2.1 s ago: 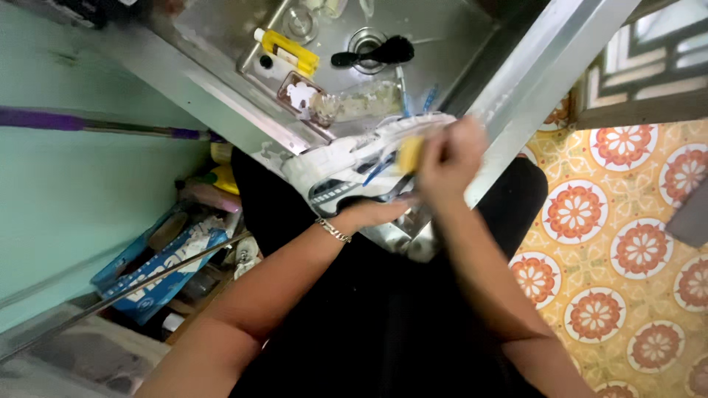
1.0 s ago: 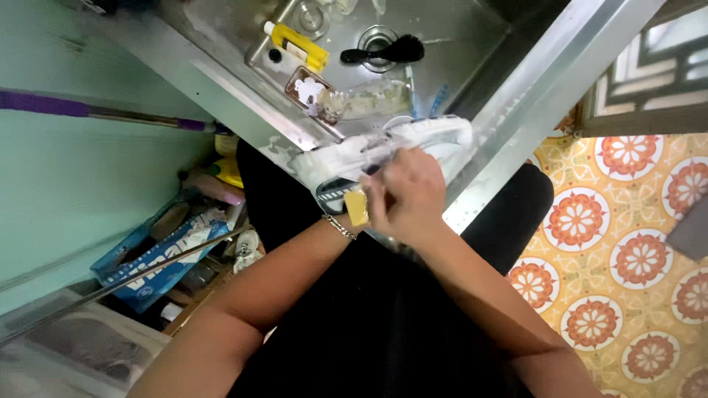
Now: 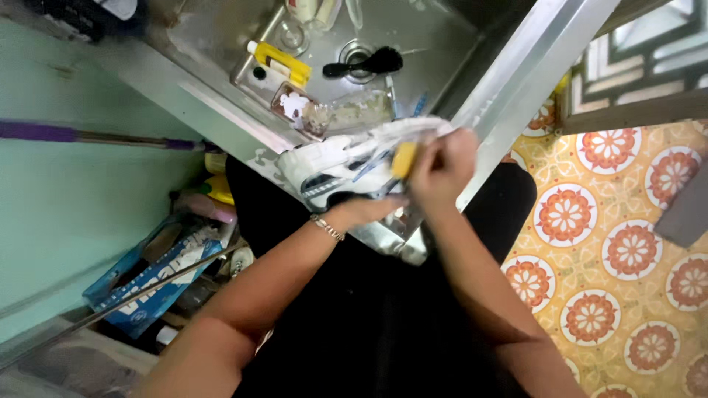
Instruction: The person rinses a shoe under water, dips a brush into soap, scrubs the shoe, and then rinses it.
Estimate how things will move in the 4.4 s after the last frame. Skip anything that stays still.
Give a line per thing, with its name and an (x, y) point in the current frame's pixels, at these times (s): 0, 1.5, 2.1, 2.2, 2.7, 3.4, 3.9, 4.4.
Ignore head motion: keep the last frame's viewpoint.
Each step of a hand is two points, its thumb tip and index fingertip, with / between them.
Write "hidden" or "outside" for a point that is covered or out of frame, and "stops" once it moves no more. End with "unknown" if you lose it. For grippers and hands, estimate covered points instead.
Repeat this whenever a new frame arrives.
white and navy sneaker: (356, 164) (379, 167) (375, 162) (374, 163) (346, 177) (349, 182) (381, 165) (376, 156)
yellow scrub brush: (406, 159) (404, 155) (393, 162) (412, 149) (394, 156) (413, 153) (402, 164) (434, 123)
left hand: (407, 195)/(416, 202) (392, 172)/(388, 168) (389, 154)/(378, 155) (386, 156)/(379, 153) (395, 197)/(384, 191) (401, 212)/(378, 209) (371, 186)/(392, 154) (352, 169)/(373, 148)
right hand: (447, 132)/(442, 155) (434, 121)/(436, 148) (429, 123)/(431, 150) (431, 123)/(435, 149) (426, 118)/(433, 149) (430, 129)/(436, 154) (444, 125)/(444, 156) (448, 105)/(449, 134)

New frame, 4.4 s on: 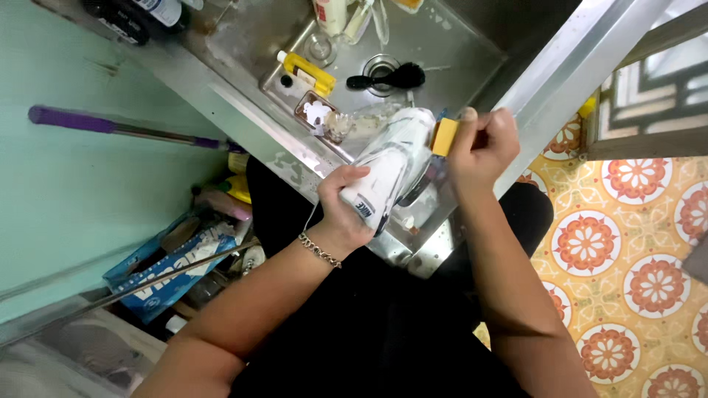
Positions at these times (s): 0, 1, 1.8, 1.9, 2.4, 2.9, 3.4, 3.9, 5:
white and navy sneaker: (387, 166) (383, 170) (382, 162) (381, 163) (379, 166) (373, 160) (360, 143) (361, 144) (354, 141)
yellow scrub brush: (446, 137) (401, 199) (408, 187) (421, 164) (388, 213) (402, 169) (405, 157) (366, 188) (367, 183)
left hand: (363, 177)/(385, 158) (343, 106)/(414, 135) (335, 107)/(410, 131) (336, 105)/(408, 130) (330, 111)/(407, 134) (319, 112)/(391, 122) (293, 127)/(355, 107) (296, 119)/(366, 108) (289, 122)/(358, 109)
right hand: (461, 121)/(461, 149) (416, 169)/(422, 176) (418, 164)/(426, 177) (430, 146)/(440, 160) (400, 183)/(411, 188) (419, 144)/(429, 159) (415, 141)/(419, 159) (387, 153)/(396, 176) (397, 147)/(403, 165)

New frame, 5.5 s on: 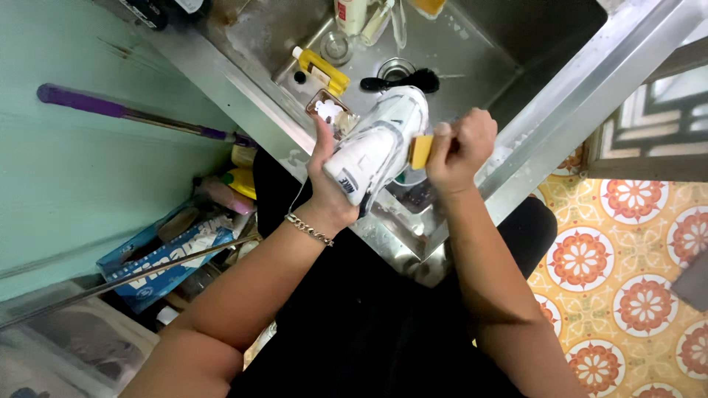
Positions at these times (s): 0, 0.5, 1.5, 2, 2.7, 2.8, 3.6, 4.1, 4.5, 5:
white and navy sneaker: (376, 146) (373, 146) (376, 144) (324, 164) (324, 155) (321, 156) (400, 199) (423, 186) (416, 200) (423, 186)
yellow scrub brush: (423, 151) (385, 189) (404, 193) (453, 143) hidden hidden (425, 173) (399, 219) (433, 177) (413, 215)
left hand: (311, 120)/(383, 112) (308, 118)/(380, 109) (295, 105)/(370, 110) (305, 139)/(305, 119) (325, 224)/(305, 198) (320, 219)/(303, 215) (405, 233)/(396, 198) (420, 236)/(418, 199) (426, 237)/(419, 197) (428, 240)/(423, 197)
right hand: (434, 133)/(439, 152) (405, 158)/(410, 174) (450, 170)/(384, 181) (477, 121)/(429, 126) (409, 171)/(419, 166) (407, 171)/(416, 166) (454, 164)/(437, 159) (409, 185)/(413, 187) (427, 160)/(438, 171) (409, 190)/(420, 194)

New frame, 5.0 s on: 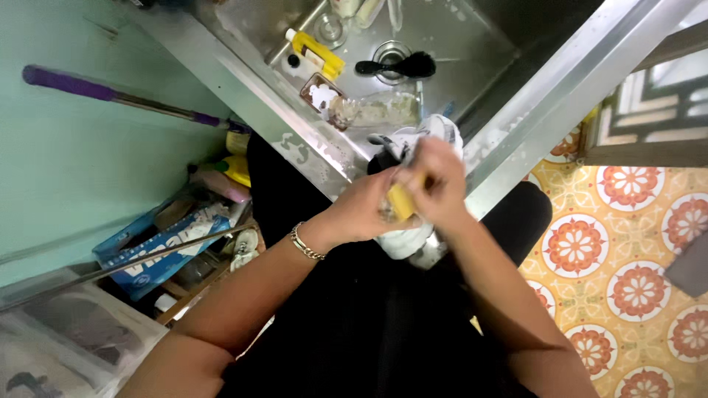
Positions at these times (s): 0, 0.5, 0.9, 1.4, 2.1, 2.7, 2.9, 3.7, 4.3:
white and navy sneaker: (412, 171) (409, 187) (409, 173) (412, 169) (411, 174) (410, 188) (414, 172) (412, 170) (414, 180)
yellow scrub brush: (402, 200) (412, 178) (399, 195) (395, 206) (405, 191) (419, 188) (416, 223) (415, 225) (441, 195)
left hand: (416, 225)/(412, 183) (418, 225)/(410, 182) (414, 226)/(410, 182) (420, 227)/(413, 182) (419, 230)/(410, 184) (413, 246)/(402, 213) (429, 242)/(418, 216) (432, 241)/(417, 219) (433, 237)/(421, 211)
right hand: (397, 175)/(409, 180) (415, 149)/(426, 163) (398, 165)/(413, 172) (412, 161)/(421, 175) (408, 164)/(419, 176) (424, 160)/(436, 180) (418, 187)/(433, 203) (423, 195)/(428, 203) (446, 171)/(444, 186)

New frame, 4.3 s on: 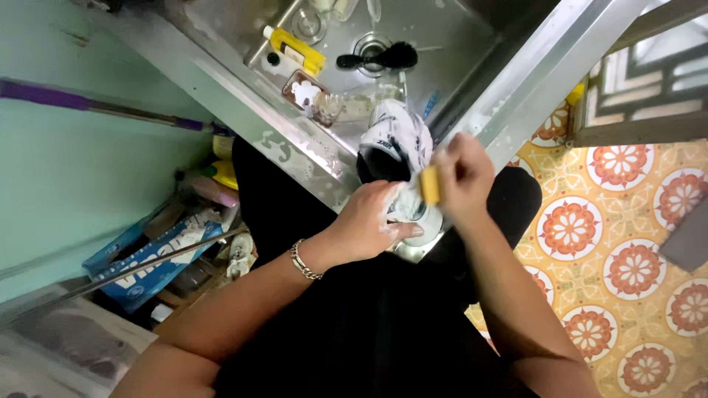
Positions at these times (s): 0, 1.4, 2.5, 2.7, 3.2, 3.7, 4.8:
white and navy sneaker: (400, 171) (394, 171) (396, 169) (392, 156) (264, 117) (267, 93) (256, 80)
yellow scrub brush: (429, 185) (439, 202) (429, 181) (390, 223) (419, 115) (458, 34) (458, 34)
teal and white toothbrush: (404, 88) (404, 88) (404, 88) (404, 88) (404, 88) (404, 88) outside
left hand: (423, 228)/(409, 203) (420, 240)/(406, 193) (415, 238)/(407, 192) (405, 234)/(399, 197) (260, 140)/(251, 145) (255, 124)/(254, 140) (250, 124)/(256, 134)
right hand: (431, 160)/(431, 176) (442, 179)/(449, 198) (439, 157)/(440, 180) (401, 180)/(414, 200) (423, 98)/(424, 89) (404, 114)/(410, 110) outside

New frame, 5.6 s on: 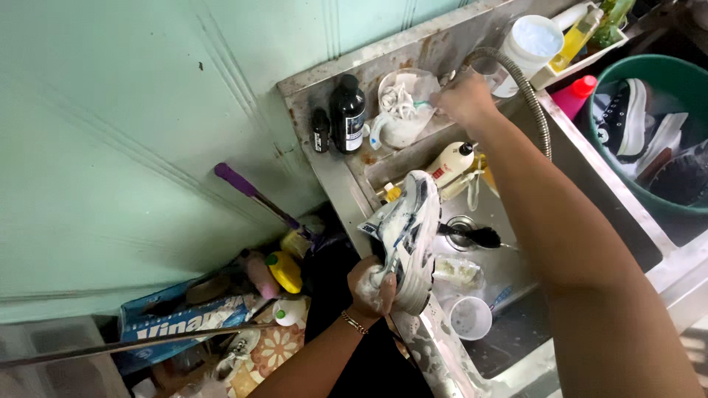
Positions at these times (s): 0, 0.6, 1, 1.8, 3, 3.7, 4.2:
teal and white toothbrush: (423, 105) (428, 95) (428, 98) (427, 106) (651, 242) (577, 252) (459, 110)
white shoelaces: (398, 102) (399, 94) (398, 106) (400, 91) (587, 234) (509, 281) (501, 270)
left hand: (392, 275)/(383, 283) (390, 274)/(386, 267) (390, 275)/(383, 281) (391, 274)/(384, 278) (389, 278)/(383, 280) (386, 276)/(379, 264) (391, 276)/(384, 283)
right hand: (431, 99)/(438, 101) (446, 102)/(448, 105) (455, 107)/(453, 117) (442, 110)/(442, 117) (688, 265)/(682, 287) (594, 292)/(590, 285) (492, 131)/(481, 124)

